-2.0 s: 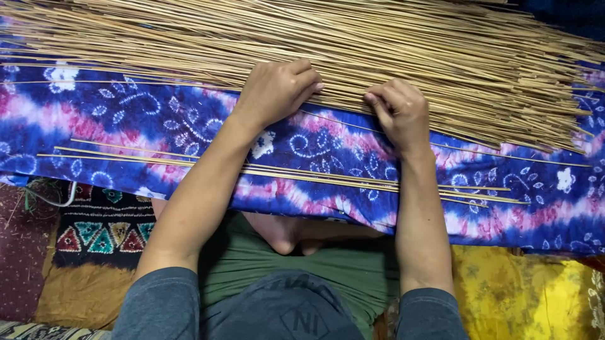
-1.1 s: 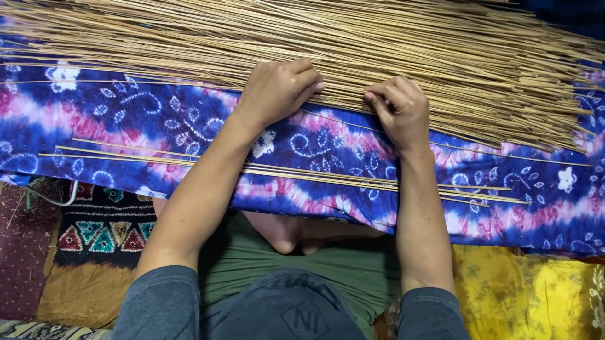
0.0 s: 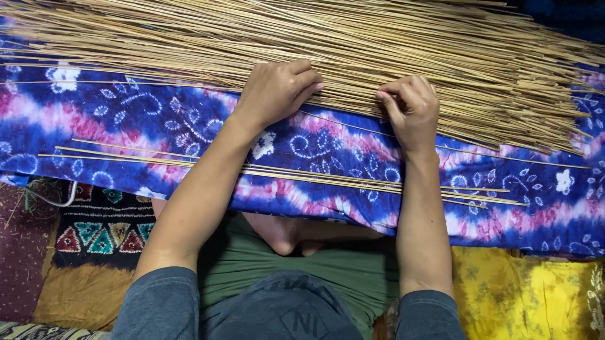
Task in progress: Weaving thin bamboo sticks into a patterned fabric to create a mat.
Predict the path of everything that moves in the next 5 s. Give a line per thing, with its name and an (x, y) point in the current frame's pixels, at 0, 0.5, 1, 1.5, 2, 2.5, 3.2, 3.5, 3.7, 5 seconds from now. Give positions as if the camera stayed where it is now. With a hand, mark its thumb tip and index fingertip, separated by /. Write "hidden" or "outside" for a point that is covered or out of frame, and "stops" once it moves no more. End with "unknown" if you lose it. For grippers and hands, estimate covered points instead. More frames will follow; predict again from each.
right hand: (377, 91)/(381, 92) (376, 93)/(378, 92) (371, 93)/(375, 93) (365, 93)/(368, 94) (365, 94)/(366, 91) (368, 92)/(371, 90) (371, 92)/(372, 92) (372, 92)/(374, 90) (369, 95)/(371, 91) (374, 96)/(375, 97)

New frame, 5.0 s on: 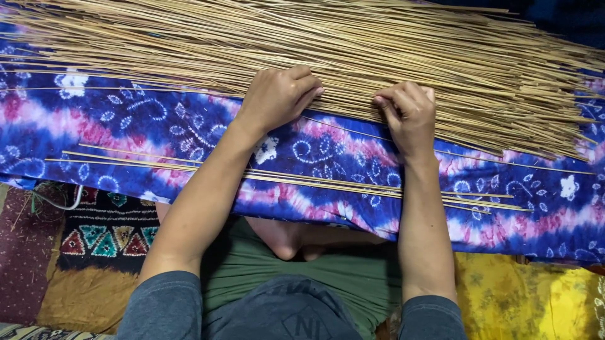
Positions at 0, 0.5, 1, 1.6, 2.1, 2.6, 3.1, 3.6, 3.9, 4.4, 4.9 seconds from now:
left hand: (317, 88)/(314, 89) (318, 86)/(316, 88) (319, 88)/(317, 91) (321, 92)/(318, 94) (319, 91)/(315, 93) (323, 100)/(323, 100) (324, 98)/(324, 97) (318, 80)/(317, 82) (324, 85)/(320, 87) (318, 76)/(317, 79) (313, 84)/(313, 84)
right hand: (375, 97)/(376, 97) (383, 95)/(384, 95) (377, 96)/(377, 94) (367, 98)/(369, 100) (380, 99)/(383, 98) (370, 102)/(370, 101) (372, 101)/(374, 100) (381, 93)/(385, 84) (372, 96)/(372, 94) (386, 92)/(389, 88) (384, 93)/(387, 92)

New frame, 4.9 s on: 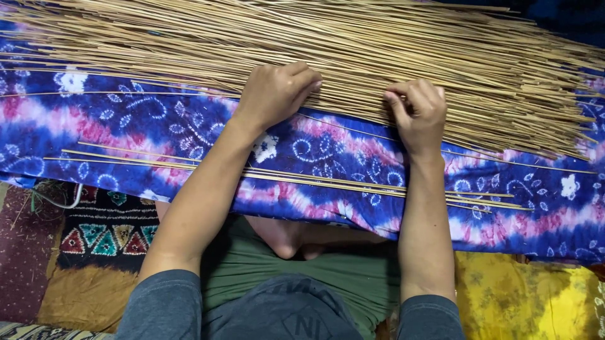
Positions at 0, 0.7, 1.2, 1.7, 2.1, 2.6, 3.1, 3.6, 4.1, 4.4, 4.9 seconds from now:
left hand: (314, 83)/(314, 83) (322, 90)/(319, 90) (320, 79)/(315, 80) (320, 78)/(316, 78) (319, 75)/(315, 76) (320, 78)/(316, 78) (321, 80)/(317, 79) (322, 82)/(317, 80) (322, 82)/(317, 82) (321, 81)/(318, 79) (321, 94)/(316, 93)
right hand: (385, 92)/(388, 91) (374, 95)/(378, 92) (383, 91)/(389, 89) (384, 90)/(389, 89) (386, 90)/(391, 89) (384, 91)/(387, 90) (384, 91)/(388, 92) (373, 93)/(375, 94) (372, 94)/(374, 93) (380, 92)/(381, 92) (365, 98)/(366, 99)

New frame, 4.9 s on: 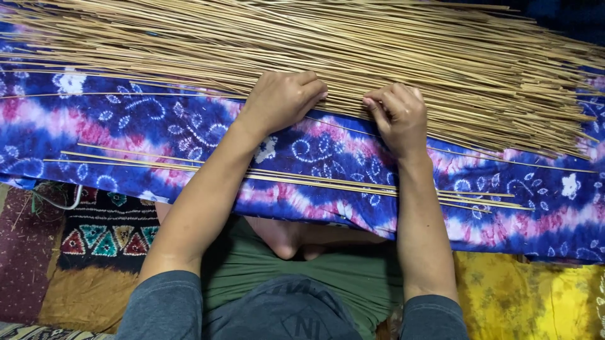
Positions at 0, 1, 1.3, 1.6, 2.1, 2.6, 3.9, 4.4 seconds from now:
left hand: (321, 94)/(316, 94) (323, 92)/(317, 92) (328, 98)/(322, 98) (329, 98)/(321, 99) (333, 105)/(326, 105) (330, 104)/(324, 102) (325, 93)/(319, 94) (331, 102)/(326, 103)
right hand: (365, 99)/(366, 99) (369, 95)/(369, 91) (359, 101)/(357, 101) (356, 101)/(354, 100) (346, 106)/(346, 106) (351, 104)/(350, 104) (374, 98)/(373, 97) (357, 104)/(357, 103)

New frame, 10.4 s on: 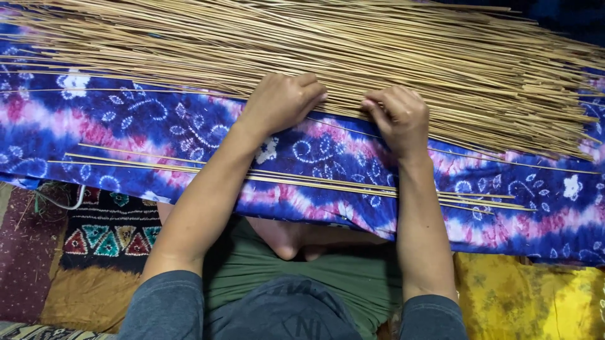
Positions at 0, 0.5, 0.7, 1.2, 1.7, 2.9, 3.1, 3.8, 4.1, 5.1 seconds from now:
small bundle of thin bamboo sticks: (289, 178) (289, 178) (289, 178) (289, 178) (288, 169) (286, 166) (286, 165) (283, 167) (279, 167) (278, 171)
single thin bamboo stick: hidden (296, 95) (283, 76) (260, 149) (259, 153) hidden hidden hidden hidden hidden
left hand: (320, 95)/(315, 95) (323, 98)/(325, 96) (286, 66)/(287, 66) (230, 148)/(229, 147) (244, 154)/(245, 151) (305, 170)/(312, 164) (306, 169)/(313, 164) (311, 171)/(321, 166) (315, 173)/(322, 163) (287, 175)/(291, 166)
right hand: (364, 102)/(367, 100) (363, 102)/(363, 102) (414, 97)/(416, 94) (418, 175)/(416, 172) (410, 178)/(409, 170) (541, 187)/(531, 170) (551, 192)/(538, 172) (528, 186)/(515, 171) (518, 185)/(507, 177) (370, 98)/(375, 94)

